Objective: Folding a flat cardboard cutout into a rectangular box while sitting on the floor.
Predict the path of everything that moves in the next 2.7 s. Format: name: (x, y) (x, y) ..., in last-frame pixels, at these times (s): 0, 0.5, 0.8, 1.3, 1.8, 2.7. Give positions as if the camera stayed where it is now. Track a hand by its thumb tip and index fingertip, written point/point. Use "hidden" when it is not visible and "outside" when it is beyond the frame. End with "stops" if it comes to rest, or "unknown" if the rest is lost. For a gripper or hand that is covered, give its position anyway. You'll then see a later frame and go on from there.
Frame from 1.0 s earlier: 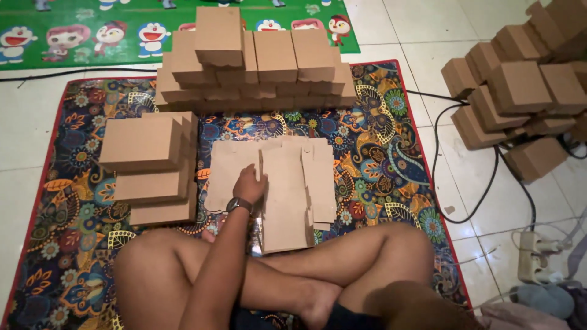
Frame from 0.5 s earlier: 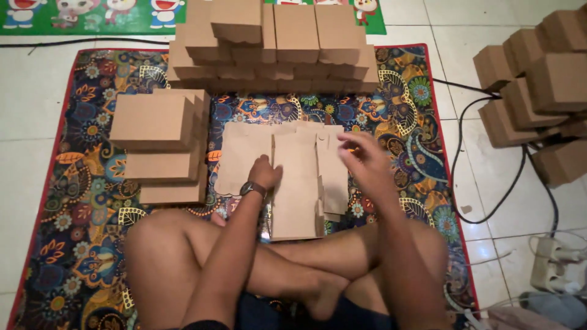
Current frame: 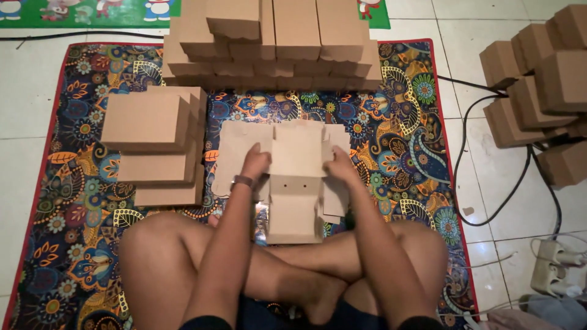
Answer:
brown cardboard box cutout: (296, 184) (299, 185) (297, 185) (300, 183) (304, 177) (277, 190)
left hand: (270, 159)/(259, 145) (274, 143)/(275, 132) (267, 158)/(277, 152) (279, 148)/(275, 133) (318, 185)/(292, 160) (305, 194)/(288, 183)
right hand: (322, 167)/(324, 156) (328, 146)/(329, 136) (334, 160)/(320, 152) (324, 152)/(326, 146) (332, 149)/(338, 143) (306, 184)/(300, 178)

